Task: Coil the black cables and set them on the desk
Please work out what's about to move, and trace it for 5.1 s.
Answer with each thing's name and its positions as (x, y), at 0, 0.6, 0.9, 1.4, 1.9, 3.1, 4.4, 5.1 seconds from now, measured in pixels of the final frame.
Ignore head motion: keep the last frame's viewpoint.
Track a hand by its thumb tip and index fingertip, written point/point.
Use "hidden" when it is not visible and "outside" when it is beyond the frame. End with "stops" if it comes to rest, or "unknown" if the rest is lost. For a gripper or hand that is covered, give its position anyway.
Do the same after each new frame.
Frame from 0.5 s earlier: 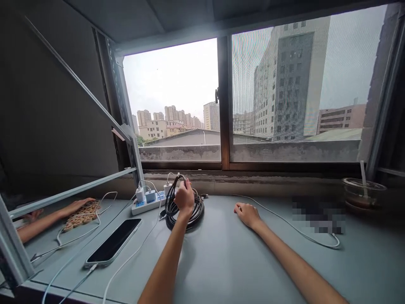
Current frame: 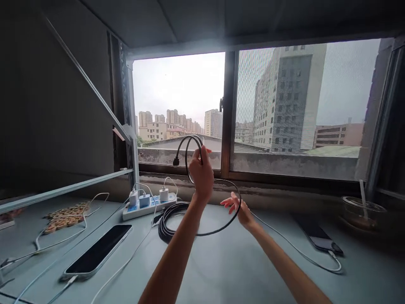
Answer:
black HDMI cable: (206, 182) (221, 170) (207, 174) (202, 170) (227, 183) (238, 172) (243, 170) (251, 153)
left hand: (203, 147)/(211, 155) (166, 150)/(175, 153) (161, 148)/(173, 154) (172, 146)/(184, 146) (224, 151)/(237, 170) (227, 158)/(224, 164) (254, 182)/(256, 226) (242, 166)/(245, 172)
right hand: (231, 193)/(221, 207) (251, 179)/(252, 178) (258, 167)/(249, 168) (228, 151)/(226, 143) (222, 168)/(220, 160) (249, 148)/(250, 137) (249, 159)/(255, 163) (263, 142)/(269, 132)

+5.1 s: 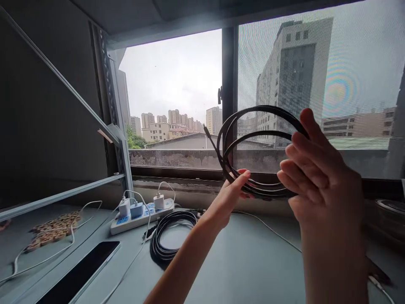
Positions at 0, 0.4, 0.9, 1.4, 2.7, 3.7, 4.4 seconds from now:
black HDMI cable: (263, 153) (228, 158) (218, 166) (225, 173) (216, 168) (222, 169) (182, 166)
left hand: (250, 171)/(254, 178) (210, 159)/(211, 156) (200, 154)/(204, 157) (205, 148)/(206, 173) (199, 146)/(188, 173) (197, 145)/(194, 171) (182, 148)/(176, 170)
right hand: (287, 134)/(295, 118) (247, 145)/(248, 137) (227, 152)/(232, 136) (235, 149)/(235, 151) (234, 151)/(236, 142) (216, 162)/(224, 144) (241, 173)/(250, 143)

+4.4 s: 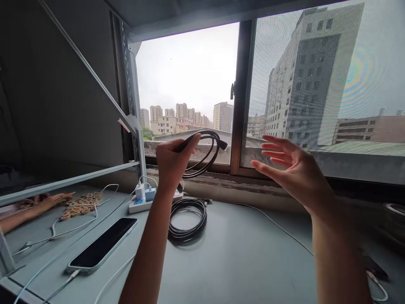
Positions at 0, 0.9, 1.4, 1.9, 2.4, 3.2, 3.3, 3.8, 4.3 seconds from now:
black HDMI cable: (199, 153) (241, 174) (263, 166) (247, 161) (245, 150) (272, 170) (274, 169) (250, 168) (240, 209)
left hand: (199, 137)/(193, 156) (237, 148)/(223, 172) (249, 168)/(250, 185) (225, 159)/(227, 174) (216, 155)/(216, 174) (248, 159)/(243, 188) (249, 162)/(244, 190) (230, 154)/(225, 181) (229, 204)/(224, 201)
right hand: (252, 162)/(261, 136) (259, 152)/(263, 134) (275, 145)/(275, 139) (258, 152)/(261, 144) (273, 142)/(265, 154) (286, 148)/(282, 143) (289, 148)/(284, 144) (261, 150)/(264, 138) (245, 198)/(248, 198)

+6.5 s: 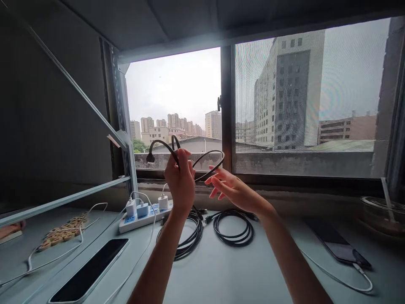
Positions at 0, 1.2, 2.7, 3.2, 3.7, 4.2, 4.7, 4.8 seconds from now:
black HDMI cable: (189, 162) (193, 176) (244, 181) (246, 180) (240, 184) (254, 212) (251, 209) (249, 207)
left hand: (183, 148)/(190, 159) (177, 149)/(183, 163) (200, 159)/(212, 175) (229, 163)/(246, 176) (218, 157)/(239, 164) (240, 172)/(256, 183) (238, 177)/(237, 184) (229, 171)/(218, 193)
right hand: (210, 179)/(205, 170) (220, 162)/(214, 167) (316, 130)/(295, 121) (255, 156)/(257, 135) (230, 196)/(238, 151) (246, 171)/(243, 157) (244, 178)/(235, 164) (244, 175)/(239, 161)

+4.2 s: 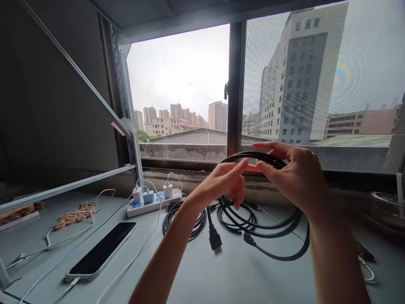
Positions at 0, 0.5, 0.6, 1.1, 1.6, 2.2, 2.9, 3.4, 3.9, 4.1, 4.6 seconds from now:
black HDMI cable: (263, 201) (260, 198) (258, 196) (237, 163) (262, 158) (239, 138) (235, 158) (244, 162) (246, 168) (250, 168) (240, 168)
left hand: (251, 161)/(265, 172) (247, 166)/(245, 173) (238, 159)/(225, 181) (205, 140)/(198, 170) (248, 171)/(246, 204) (218, 143)/(223, 161) (229, 152)/(224, 162) (206, 137)/(217, 168) (219, 144)/(218, 140) (223, 143)/(231, 147) (234, 147)/(231, 159)
right hand: (255, 160)/(253, 146) (254, 167)/(245, 152) (254, 163)/(250, 148) (253, 149)/(249, 138) (268, 143)/(263, 131) (248, 146)/(246, 139) (242, 150)/(252, 122) (260, 140)/(257, 137) (254, 143)/(249, 139) (259, 143)/(253, 141) (251, 143)/(246, 152)

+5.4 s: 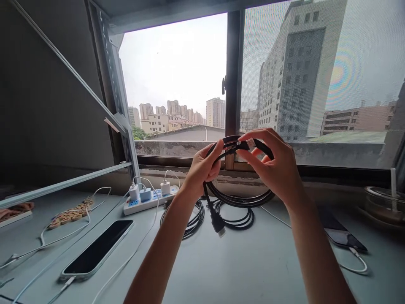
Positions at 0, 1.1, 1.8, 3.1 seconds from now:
black HDMI cable: (240, 171) (245, 159) (235, 166) (236, 206)
left hand: (224, 141)/(226, 154) (231, 153)/(230, 164) (222, 170)/(222, 174) (224, 201)/(219, 198)
right hand: (238, 151)/(240, 142) (267, 139)/(276, 124) (248, 149)/(254, 143) (244, 197)/(246, 195)

